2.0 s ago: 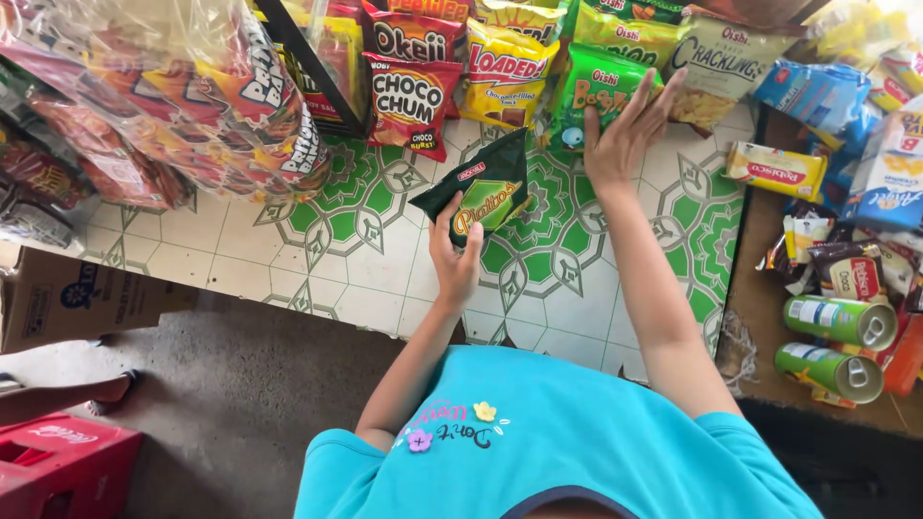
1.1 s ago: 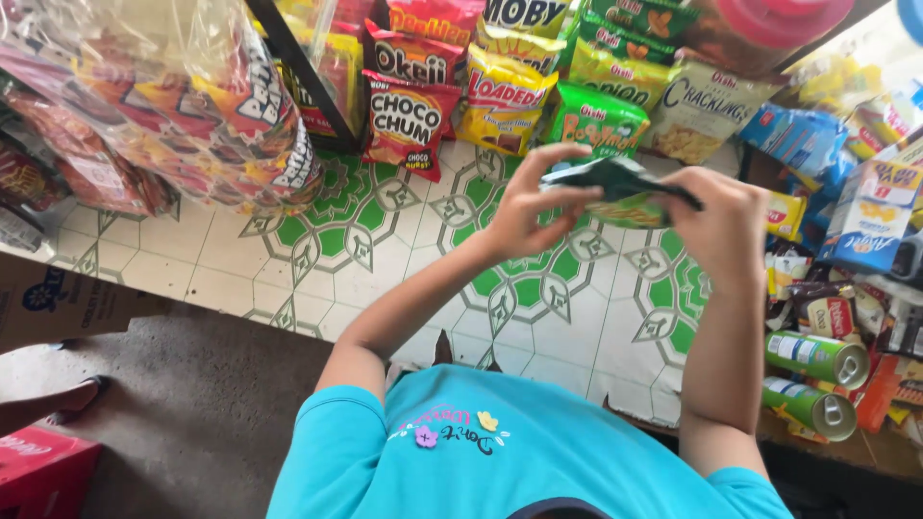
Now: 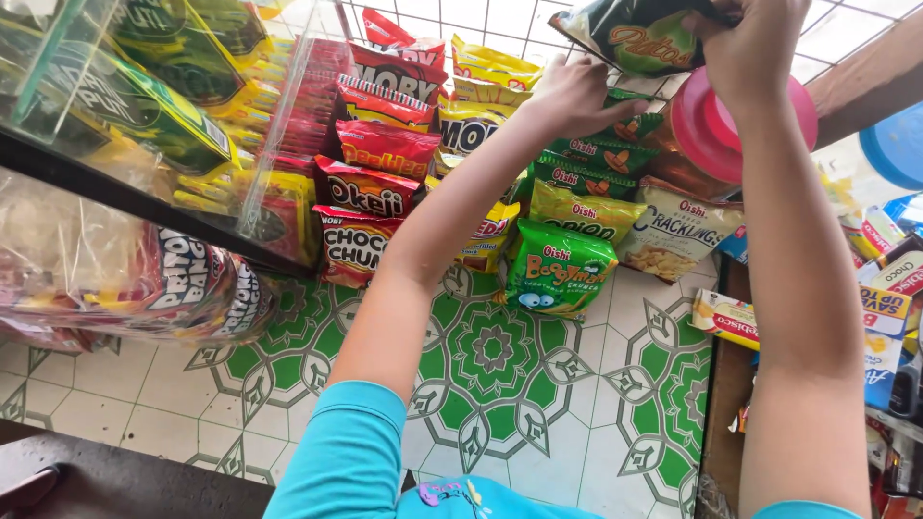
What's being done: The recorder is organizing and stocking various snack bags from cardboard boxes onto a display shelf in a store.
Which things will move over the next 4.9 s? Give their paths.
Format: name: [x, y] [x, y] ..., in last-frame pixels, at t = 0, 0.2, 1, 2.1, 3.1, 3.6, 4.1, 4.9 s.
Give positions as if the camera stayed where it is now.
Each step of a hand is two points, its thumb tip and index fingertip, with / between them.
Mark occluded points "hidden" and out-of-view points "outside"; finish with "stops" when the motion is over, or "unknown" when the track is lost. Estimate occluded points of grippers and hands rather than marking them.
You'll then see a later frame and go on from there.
dark green Piattos chip bag: [642, 35] [635, 46] [614, 120] [639, 102] hidden hidden hidden hidden
bright green Oishi Boogyman snack bag: [560, 270] [560, 270] [560, 270] [560, 270] [560, 270] [524, 410] [544, 312] [559, 276]
lime green Oishi Onion Rings bag: [584, 216] [584, 216] [584, 216] [584, 216] [561, 318] [568, 300] [714, 353] [570, 319]
dark green Oishi Ole snack bag: [584, 179] [584, 179] [584, 179] [575, 235] [593, 251] [565, 266] stops
dark green Oishi Ole snack bag: [598, 153] [598, 153] [598, 153] [594, 160] [609, 197] [582, 196] stops
dark green Oishi Ole snack bag: [623, 121] [628, 130] [617, 160] [582, 184] [582, 184] [582, 184] hidden hidden
left hand: [645, 112]/[602, 82] [648, 119]/[594, 99] [630, 127]/[577, 126] [568, 217]/[577, 185] [591, 259]/[626, 210] [489, 468]/[559, 419] [540, 296]/[545, 290] [536, 375]/[497, 308]
right hand: [695, 32]/[706, 12] [679, 37]/[689, 15] [619, 81]/[608, 77] [644, 156]/[625, 164] [582, 324]/[590, 299] [595, 301]/[603, 295] [765, 355]/[747, 342] [600, 338]/[602, 330]

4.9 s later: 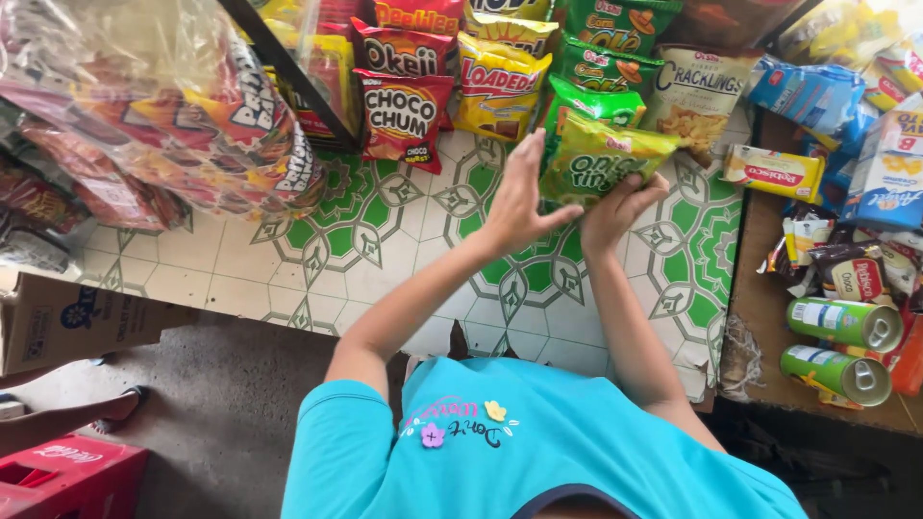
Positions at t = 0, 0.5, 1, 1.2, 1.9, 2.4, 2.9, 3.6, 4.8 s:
lime green Oishi Onion Rings bag: [603, 161] [597, 180] stops
left hand: [573, 198]/[534, 127] [560, 208]/[511, 151] [527, 361]/[524, 298] [518, 437]/[541, 386] outside outside outside outside outside
right hand: [633, 171]/[635, 169] [628, 226]/[653, 214] [552, 400]/[567, 391] [520, 473]/[529, 466] outside outside outside outside outside

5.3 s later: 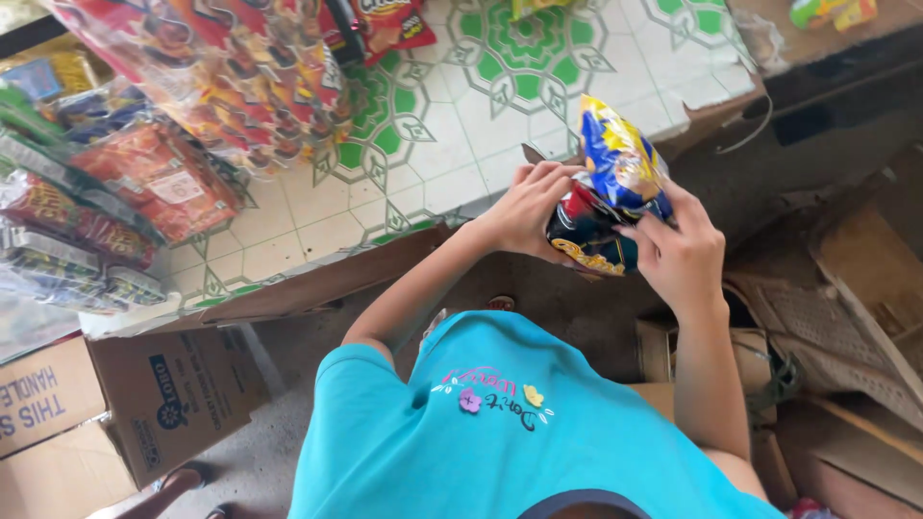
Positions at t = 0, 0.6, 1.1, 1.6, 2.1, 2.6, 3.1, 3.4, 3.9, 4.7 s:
blue Vcut potato chip bag: [620, 159] outside outside outside outside outside outside outside outside hidden
maroon Piattos chip bag: [580, 202] [540, 36] outside outside outside outside outside outside outside outside
black Piattos chip bag: [591, 242] [539, 102] [551, 74] [539, 62] [522, 71] [527, 66] [442, 68] [417, 48] [412, 44] [410, 56]
left hand: [566, 264]/[576, 185] [531, 125]/[496, 76] [547, 91]/[507, 41] [531, 64]/[502, 33] [521, 63]/[488, 39] [517, 66]/[490, 34] [433, 74]/[405, 63] [402, 37]/[350, 38] [434, 26]/[375, 20] [488, 87]/[448, 50]
right hand: [627, 226]/[642, 222] [656, 37]/[695, 5] outside outside outside outside outside outside [440, 2]/outside [530, 98]/[542, 69]

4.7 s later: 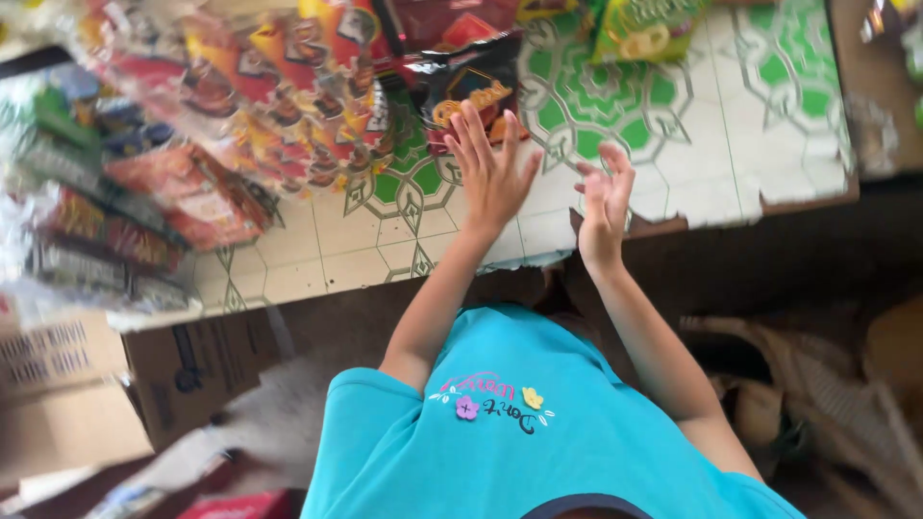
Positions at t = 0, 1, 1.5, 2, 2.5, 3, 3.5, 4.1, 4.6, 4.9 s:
teal Marty's Cracklin' bag: hidden [609, 497] [609, 497] [620, 500] [616, 518] outside [716, 369] [679, 242] [721, 171] [794, 96]
white Oishi Kirei snack bag: hidden [646, 490] [646, 490] [635, 480] [653, 517] [710, 517] [619, 368] [525, 254] [590, 160] [622, 130]
brown Loaded snack bag: hidden hidden hidden [594, 463] [607, 493] [649, 516] [623, 396] [553, 270] [591, 190] [615, 170]
left hand: [543, 153]/[507, 111] [608, 427]/[606, 406] [578, 503]/[573, 485] [593, 480]/[581, 465] outside/[656, 506] outside [619, 449]/[636, 409] [541, 322]/[526, 284] [611, 226]/[597, 190] [641, 196]/[629, 162]
right hand: [587, 175]/[606, 142] [613, 513]/[592, 473] [620, 503]/outside [625, 474]/[639, 491] outside outside [677, 415]/[674, 407] [700, 261]/[758, 269] [777, 136]/[775, 125] [858, 43]/[850, 38]

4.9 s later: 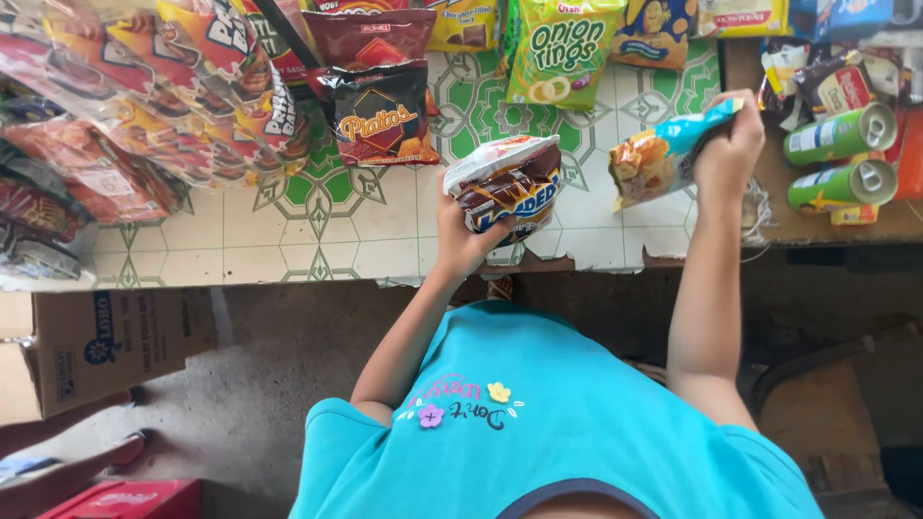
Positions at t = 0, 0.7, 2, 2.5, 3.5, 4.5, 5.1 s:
blue Vcut potato chip bag: [653, 29] [653, 29] [653, 29] outside outside outside outside
black Piattos chip bag: [378, 115] [378, 115] [378, 115] [378, 115] [378, 115] [378, 115] [358, 107]
teal Marty's Cracklin' bag: [668, 153] [669, 39] [651, 33] [651, 33] [669, 52] [649, 58] [649, 58]
white Oishi Kirei snack bag: [493, 159] [510, 115] [717, 61] outside outside stops
brown Loaded snack bag: [512, 198] [535, 164] [578, 156] [578, 156] [578, 156] [574, 166] [539, 122]
left hand: [509, 223]/[501, 190] [524, 187]/[513, 148] [586, 63]/[580, 23] outside [645, 91]/outside [492, 135]/[470, 83] [410, 103]/[348, 77]
right hand: [720, 113]/[712, 107] [622, 60]/[639, 16] [782, 43]/[759, 57] outside outside [576, 164]/[606, 149] [553, 120]/[569, 79]

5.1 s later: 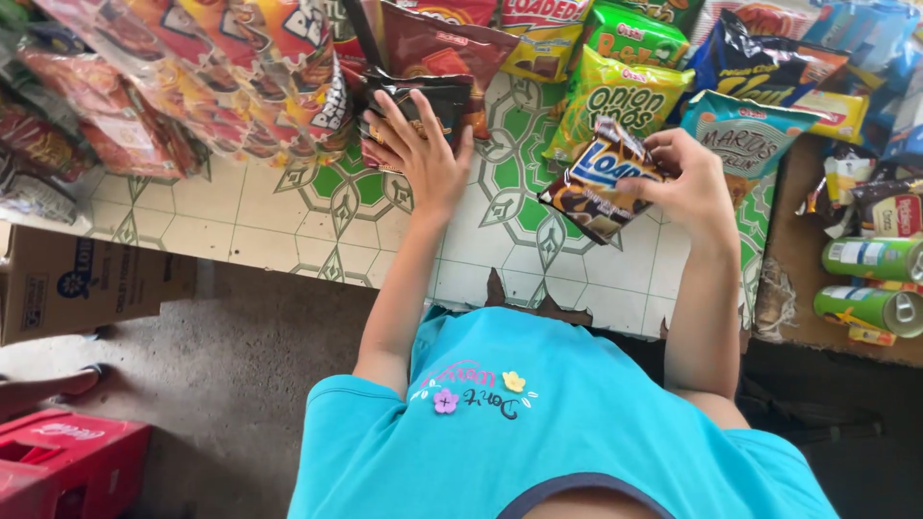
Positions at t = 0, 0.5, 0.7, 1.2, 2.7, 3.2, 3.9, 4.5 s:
brown Loaded snack bag: [601, 182] [616, 199] [584, 207] [417, 159] [421, 162] [422, 167] [422, 167] hidden
left hand: [473, 129]/[420, 93] [553, 180]/[540, 119] [583, 236]/[563, 160] [440, 185]/[354, 131] [447, 193]/[372, 149] [464, 292]/[434, 245] [418, 436]/[455, 435] outside
right hand: [619, 187]/[645, 148] [638, 203]/[649, 168] [612, 203]/[622, 161] [552, 208]/[545, 186] [540, 214]/[531, 173] [475, 326]/[493, 284] [429, 479]/[438, 484] outside

